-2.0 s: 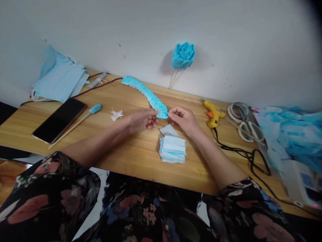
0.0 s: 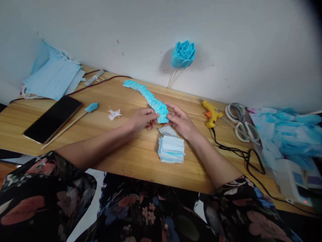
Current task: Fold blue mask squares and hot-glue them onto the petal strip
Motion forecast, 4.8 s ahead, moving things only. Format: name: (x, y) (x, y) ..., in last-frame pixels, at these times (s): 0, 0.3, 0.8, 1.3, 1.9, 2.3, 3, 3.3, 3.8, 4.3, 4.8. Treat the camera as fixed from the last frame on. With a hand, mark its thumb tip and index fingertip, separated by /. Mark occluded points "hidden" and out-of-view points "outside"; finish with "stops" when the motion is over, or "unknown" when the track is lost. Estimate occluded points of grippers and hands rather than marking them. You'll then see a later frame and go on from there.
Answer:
left hand: (160, 115)/(156, 118) (160, 115)/(155, 118) (161, 113)/(156, 118) (161, 118)/(156, 120) (160, 116)/(156, 118) (159, 117)/(156, 118) (159, 119)/(158, 120) (159, 111)/(162, 119) (157, 109)/(158, 109) (156, 110)/(156, 109) (156, 110)/(154, 110)
right hand: (166, 116)/(163, 105) (168, 113)/(164, 103) (162, 120)/(163, 102) (162, 120)/(163, 102) (167, 114)/(165, 102) (165, 116)/(164, 103) (167, 115)/(166, 102) (168, 115)/(167, 102) (164, 118)/(163, 104) (170, 111)/(163, 103) (172, 108)/(164, 107)

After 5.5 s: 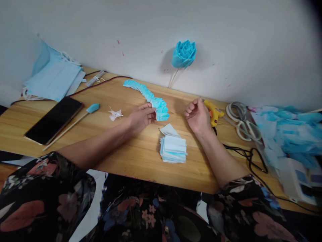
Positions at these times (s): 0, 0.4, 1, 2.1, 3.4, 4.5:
blue pleated petal strip: (149, 96) (150, 96) (157, 102) (157, 102) (163, 101) (162, 110)
left hand: (156, 109)/(153, 109) (161, 111)/(159, 110) (155, 102)/(161, 107) (146, 93)/(146, 97) (161, 114)/(160, 117) (154, 98)/(151, 105)
right hand: (200, 95)/(194, 105) (172, 108)/(169, 101) (180, 106)/(178, 99) (179, 109)/(174, 110) (164, 83)/(162, 70) (162, 88)/(156, 85)

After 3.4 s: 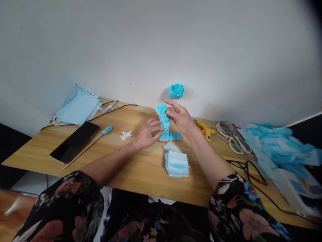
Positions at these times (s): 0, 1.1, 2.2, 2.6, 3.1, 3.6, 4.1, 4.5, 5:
blue pleated petal strip: (165, 123) (165, 130) (162, 128) (161, 128) (160, 126) (158, 129) stops
left hand: (164, 133)/(164, 135) (158, 122)/(156, 127) (152, 116)/(153, 123) (158, 121)/(155, 124) (155, 119)/(153, 124) (156, 121)/(154, 124) (156, 122)/(155, 125) (153, 118)/(151, 121) (150, 115)/(154, 119)
right hand: (165, 111)/(163, 102) (164, 114)/(159, 111) (162, 118)/(158, 110) (160, 118)/(157, 111) (161, 116)/(157, 110) (160, 119)/(156, 111) stops

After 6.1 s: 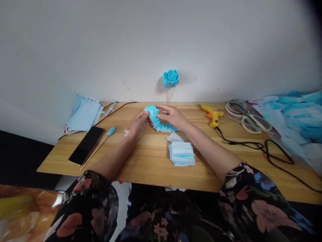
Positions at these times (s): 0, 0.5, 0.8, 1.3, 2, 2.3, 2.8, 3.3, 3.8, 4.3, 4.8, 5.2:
left hand: (149, 111)/(151, 116) (154, 114)/(151, 121) (153, 114)/(153, 120) (154, 114)/(154, 120) (152, 113)/(151, 120) (155, 114)/(155, 120) (154, 115)/(153, 120) (150, 112)/(153, 116) (155, 116)/(153, 121) (151, 112)/(152, 118) (156, 116)/(153, 121) (156, 116)/(154, 121)
right hand: (157, 115)/(154, 107) (157, 113)/(155, 107) (159, 112)/(155, 107) (159, 114)/(156, 106) (159, 112)/(155, 105) (159, 115)/(156, 106) (160, 110)/(156, 104) (159, 114)/(155, 107) (158, 114)/(154, 107) (160, 111)/(157, 105) (161, 109)/(158, 106) (159, 113)/(156, 107)

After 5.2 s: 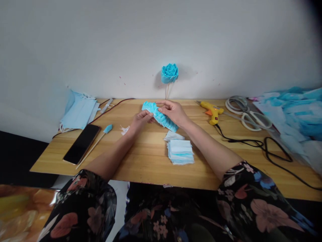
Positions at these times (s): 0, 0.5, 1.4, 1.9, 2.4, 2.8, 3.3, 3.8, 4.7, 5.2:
blue pleated petal strip: (159, 116) (156, 113) (157, 114) (154, 110) stops

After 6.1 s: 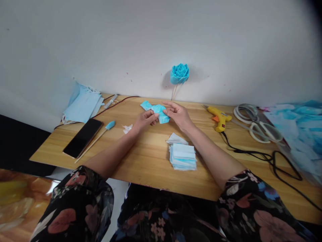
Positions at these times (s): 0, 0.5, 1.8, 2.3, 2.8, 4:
left hand: (159, 112)/(156, 119) (161, 115)/(156, 121) (159, 114)/(154, 118) (160, 115)/(154, 118) (158, 113)/(153, 117) (148, 108)/(161, 112)
right hand: (163, 111)/(161, 103) (161, 111)/(159, 104) (163, 111)/(160, 103) (163, 114)/(160, 104) (169, 107)/(165, 104) (168, 110)/(170, 110)

